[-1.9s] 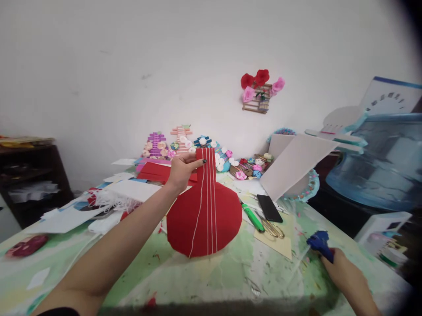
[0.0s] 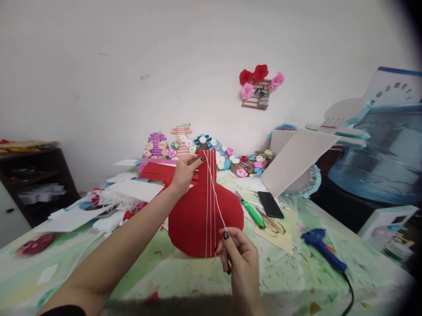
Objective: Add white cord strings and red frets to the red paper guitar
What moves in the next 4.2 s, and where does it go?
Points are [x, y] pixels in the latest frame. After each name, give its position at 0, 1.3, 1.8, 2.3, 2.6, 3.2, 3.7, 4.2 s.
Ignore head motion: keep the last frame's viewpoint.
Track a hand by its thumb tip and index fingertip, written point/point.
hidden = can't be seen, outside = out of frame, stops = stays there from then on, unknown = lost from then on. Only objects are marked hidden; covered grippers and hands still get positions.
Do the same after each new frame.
white cord string: [216, 197] [208, 207] [201, 207] stops
left hand: [206, 158]/[205, 158] [204, 160]/[203, 159] [204, 168]/[203, 171] [203, 192]/[198, 175] [203, 196]/[199, 177] [202, 202]/[196, 181] [202, 202]/[198, 185] [201, 195]/[196, 182]
right hand: [226, 233]/[221, 234] [216, 257]/[208, 255] [207, 257]/[200, 264] [207, 258]/[200, 264] [207, 257]/[200, 264] [207, 257]/[201, 265] [208, 258]/[201, 265] [211, 257]/[205, 265]

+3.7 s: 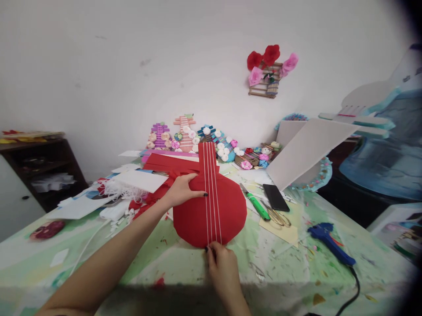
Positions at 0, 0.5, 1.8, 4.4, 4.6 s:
red paper guitar: [210, 205] [212, 202] [222, 214] [221, 148] [222, 149]
white cord string: [206, 200] [206, 199] [219, 217] [219, 145] [219, 145]
left hand: [206, 193]/[202, 176] [206, 186]/[201, 174] [212, 244]/[224, 218] [218, 143]/[217, 136] [218, 144]/[220, 136]
right hand: [212, 248]/[205, 255] [216, 247]/[209, 255] [223, 240]/[219, 245] unknown

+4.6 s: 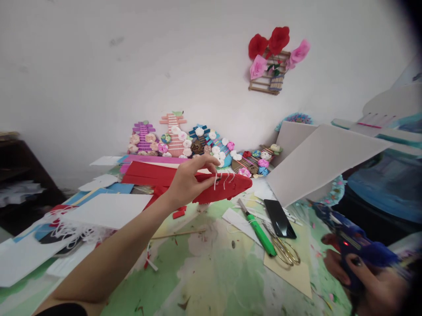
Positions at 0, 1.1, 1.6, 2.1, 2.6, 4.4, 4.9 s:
red paper guitar: [219, 186] [210, 195] [210, 195] [210, 195] [211, 195] [212, 189] [209, 182]
blue hot glue gun: hidden [256, 207] [256, 207] [257, 208] [256, 208] [249, 208] [281, 255]
white cord string: [216, 180] [213, 188] [213, 188] [212, 188] [210, 189] [207, 180] [202, 169]
left hand: [214, 176]/[217, 167] [213, 188]/[213, 170] [213, 187]/[213, 169] [212, 188]/[213, 171] [211, 187]/[214, 171] [208, 185]/[212, 170] [202, 174]/[204, 161]

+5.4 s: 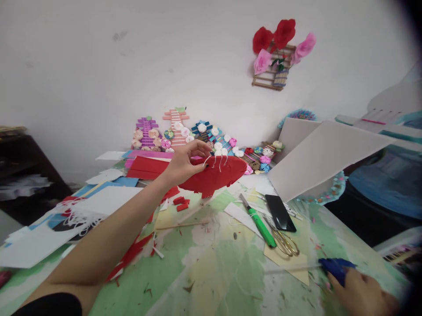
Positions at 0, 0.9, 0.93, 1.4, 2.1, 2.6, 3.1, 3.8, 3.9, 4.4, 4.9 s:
white cord string: [207, 160] [217, 169] [217, 169] [218, 171] [216, 170] [215, 170] [215, 170] [214, 172] stops
left hand: [209, 165]/[210, 152] [212, 174]/[218, 163] [213, 174]/[219, 163] [213, 174]/[217, 163] [210, 174]/[215, 162] [210, 176]/[215, 163] [208, 176]/[214, 163] [206, 178]/[213, 166] [206, 178]/[213, 168] [205, 179]/[212, 174] [204, 181]/[211, 177]
right hand: [325, 259]/[328, 265] [214, 175]/[216, 179] [215, 176]/[217, 179] [218, 180]/[220, 183] [215, 176]/[215, 183] [216, 176]/[215, 184] [217, 176]/[220, 190] [215, 179]/[217, 193] [215, 180]/[218, 193] [214, 181]/[216, 194] [214, 183]/[216, 197]

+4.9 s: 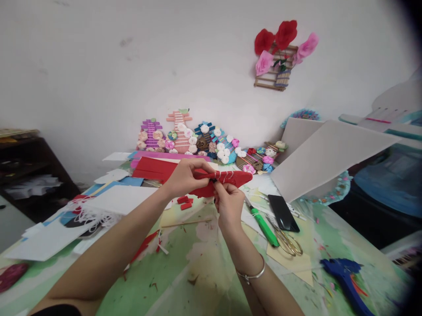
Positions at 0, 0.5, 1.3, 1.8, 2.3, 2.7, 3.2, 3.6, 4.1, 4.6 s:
red paper guitar: [215, 181] [214, 189] [215, 195] [212, 196] [208, 196] [211, 198] [212, 186] [203, 179] [205, 181] [198, 176]
white cord string: [215, 175] [208, 188] [210, 194] [207, 194] [205, 196] [209, 198] [210, 186] [203, 179] [206, 181] [196, 176]
left hand: [207, 180]/[214, 176] [211, 217]/[216, 217] [214, 233]/[222, 230] [211, 227]/[218, 223] [201, 210]/[208, 208] [204, 216]/[205, 198] [193, 188]/[191, 185] [185, 182]/[184, 176] [187, 185]/[186, 177] [177, 181]/[177, 178]
right hand: [216, 182]/[218, 196] [215, 208]/[213, 212] [219, 221]/[218, 219] [216, 218]/[214, 222] [236, 199]/[227, 205] [236, 203]/[237, 205] [239, 201]/[238, 198] [227, 208]/[224, 200] [227, 208]/[222, 211] [229, 209]/[224, 217]

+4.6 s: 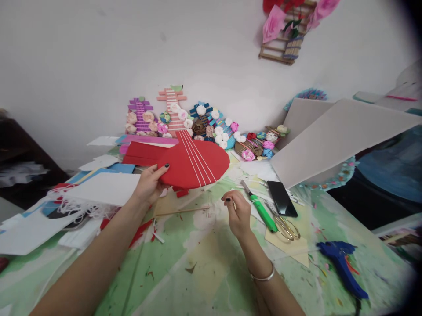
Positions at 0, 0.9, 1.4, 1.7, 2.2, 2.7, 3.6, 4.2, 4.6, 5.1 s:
red paper guitar: [194, 162] [206, 171] [201, 163] [200, 163] [210, 173] [205, 166] [209, 174] [204, 167] [209, 172] [211, 176]
white cord string: [192, 162] [203, 171] [197, 163] [196, 163] [206, 173] [199, 166] [206, 174] [200, 167] [205, 172] [208, 176]
left hand: [171, 167]/[171, 164] [185, 175]/[184, 172] [176, 172]/[177, 169] [174, 173]/[176, 170] [183, 178]/[187, 175] [178, 175]/[180, 170] [185, 179]/[188, 175] [178, 177]/[181, 174] [184, 179]/[188, 175] [187, 181]/[190, 177]
right hand: [229, 198]/[224, 206] [227, 194]/[225, 202] [230, 193]/[232, 204] [234, 192]/[234, 207] [226, 195]/[223, 194] [237, 195]/[238, 204] [224, 195]/[222, 199] [235, 194]/[234, 202] [224, 194]/[219, 189] [225, 197]/[222, 200]

